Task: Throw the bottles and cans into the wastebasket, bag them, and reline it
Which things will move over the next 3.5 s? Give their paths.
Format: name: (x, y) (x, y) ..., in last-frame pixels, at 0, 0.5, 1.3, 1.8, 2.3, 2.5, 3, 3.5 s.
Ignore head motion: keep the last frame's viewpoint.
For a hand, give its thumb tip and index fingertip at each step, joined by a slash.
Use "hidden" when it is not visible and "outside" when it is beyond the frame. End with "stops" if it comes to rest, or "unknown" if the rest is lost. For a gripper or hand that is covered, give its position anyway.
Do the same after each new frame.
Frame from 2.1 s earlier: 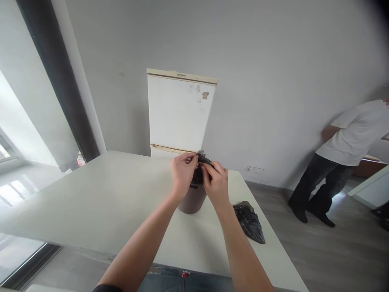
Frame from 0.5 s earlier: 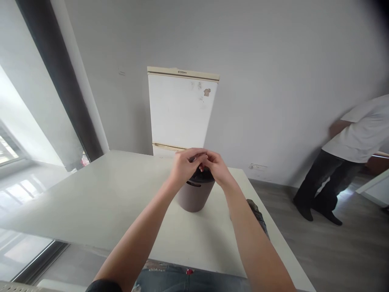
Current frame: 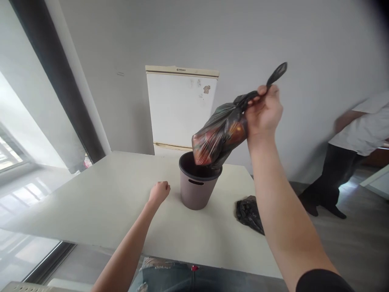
black trash bag of bottles and cans: (220, 135) (247, 154) (236, 174) stops
empty black bin liner: (249, 213) (249, 213) (249, 213) (249, 213) (239, 210) (240, 197) (216, 206) (199, 196)
left hand: (169, 187)/(168, 192) (169, 189)/(169, 194) (169, 189)/(168, 194) (169, 189)/(168, 194) (170, 187)/(168, 191) (160, 180)/(161, 184) (190, 206)/(190, 203) (146, 187)/(147, 185)
right hand: (276, 79)/(272, 89) (276, 118)/(277, 128) (264, 165)/(264, 170) (264, 188)/(267, 190) (242, 215)/(240, 210) (250, 203)/(242, 199) (218, 222)/(222, 211) (246, 213)/(246, 210)

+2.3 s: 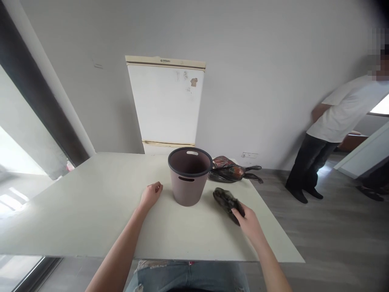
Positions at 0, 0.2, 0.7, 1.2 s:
empty black bin liner: (229, 204) (227, 194) (198, 211) (184, 197)
left hand: (161, 186)/(159, 191) (150, 180)/(151, 184) (180, 205)/(180, 202) (131, 190)/(133, 188)
right hand: (233, 207)/(231, 203) (239, 195)/(232, 192) (208, 218)/(212, 207) (237, 205)/(236, 202)

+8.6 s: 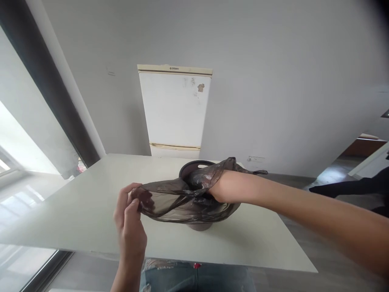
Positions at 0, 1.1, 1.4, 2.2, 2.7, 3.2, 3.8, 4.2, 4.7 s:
mauve plastic wastebasket: (199, 197) (199, 197) (199, 197) (199, 197) (199, 197) (198, 195) (188, 187) stops
empty black bin liner: (188, 199) (199, 188) (201, 189) (201, 187) (200, 187) (198, 188) (188, 180) stops
left hand: (137, 197)/(142, 188) (173, 185)/(177, 192) (175, 203)/(177, 196) (175, 203)/(167, 183) (190, 213)/(176, 184) (184, 213)/(178, 193) (173, 205)/(174, 195) (173, 205)/(173, 195) (177, 207)/(175, 191)
right hand: (210, 194)/(214, 196) (219, 171)/(223, 174) (235, 178)/(233, 177) (236, 189)/(235, 171) (216, 213)/(225, 180) (208, 219)/(210, 190) (198, 211)/(203, 181) (198, 210)/(203, 182) (208, 206)/(210, 186)

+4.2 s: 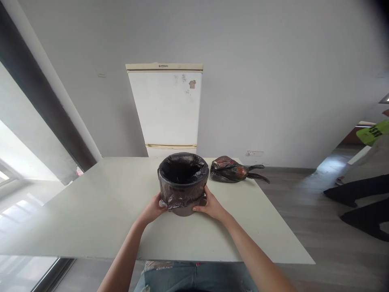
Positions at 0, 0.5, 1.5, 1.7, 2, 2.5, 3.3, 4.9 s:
left hand: (169, 205)/(170, 195) (174, 207)/(171, 191) (158, 194)/(153, 200) stops
right hand: (194, 209)/(198, 181) (205, 204)/(206, 184) (212, 195)/(215, 198) (212, 195)/(215, 199) (212, 195)/(215, 199) (212, 195)/(215, 199) (212, 195)/(216, 198) (216, 189)/(218, 192)

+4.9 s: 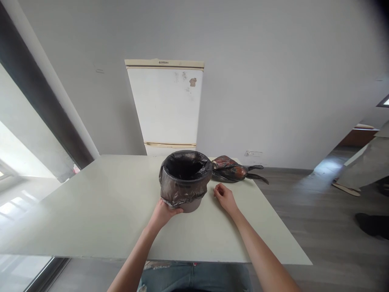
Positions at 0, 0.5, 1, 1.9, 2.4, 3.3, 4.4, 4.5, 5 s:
mauve plastic wastebasket: hidden (189, 177) (187, 167) stops
black trash bag of bottles and cans: (229, 170) (229, 170) (229, 170) (244, 181) (213, 222) (193, 216) (182, 205) (182, 208) (173, 206)
right hand: (215, 189)/(217, 193) (237, 185)/(241, 184) (250, 170)/(250, 167) (263, 157)/(262, 161) (208, 179)/(206, 180) (211, 185)/(209, 185) (210, 169)/(207, 173) (212, 167)/(210, 171) (200, 194)/(200, 198)

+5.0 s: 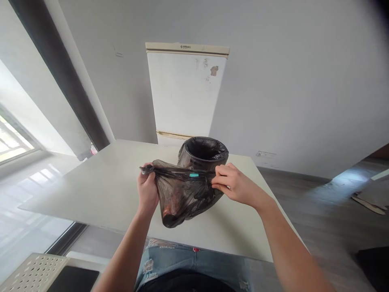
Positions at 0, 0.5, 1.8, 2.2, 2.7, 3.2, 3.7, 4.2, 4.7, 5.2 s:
black trash bag of bottles and cans: (185, 194) (189, 203) (195, 209) (199, 208) (196, 214) (190, 214) stops
clear bottle with teal cap: (193, 182) (181, 185) (185, 185) (184, 189) (189, 189) (122, 158) (131, 158) (130, 160) (136, 160) (134, 160)
clear bottle with teal cap: hidden (212, 187) (212, 185) (211, 189) (208, 192) (208, 195) stops
left hand: (157, 169)/(155, 168) (133, 162)/(138, 168) (168, 180)/(169, 182) (176, 188)/(176, 182) (186, 186)/(186, 179) (114, 150)/(110, 146) (129, 150)/(125, 146) (129, 151)/(124, 148) (136, 153)/(131, 149) (137, 154)/(127, 147)
right hand: (214, 186)/(213, 189) (222, 195)/(228, 205) (228, 187)/(214, 176) (222, 192)/(213, 177) (210, 192)/(206, 182) (212, 194)/(206, 182) stops

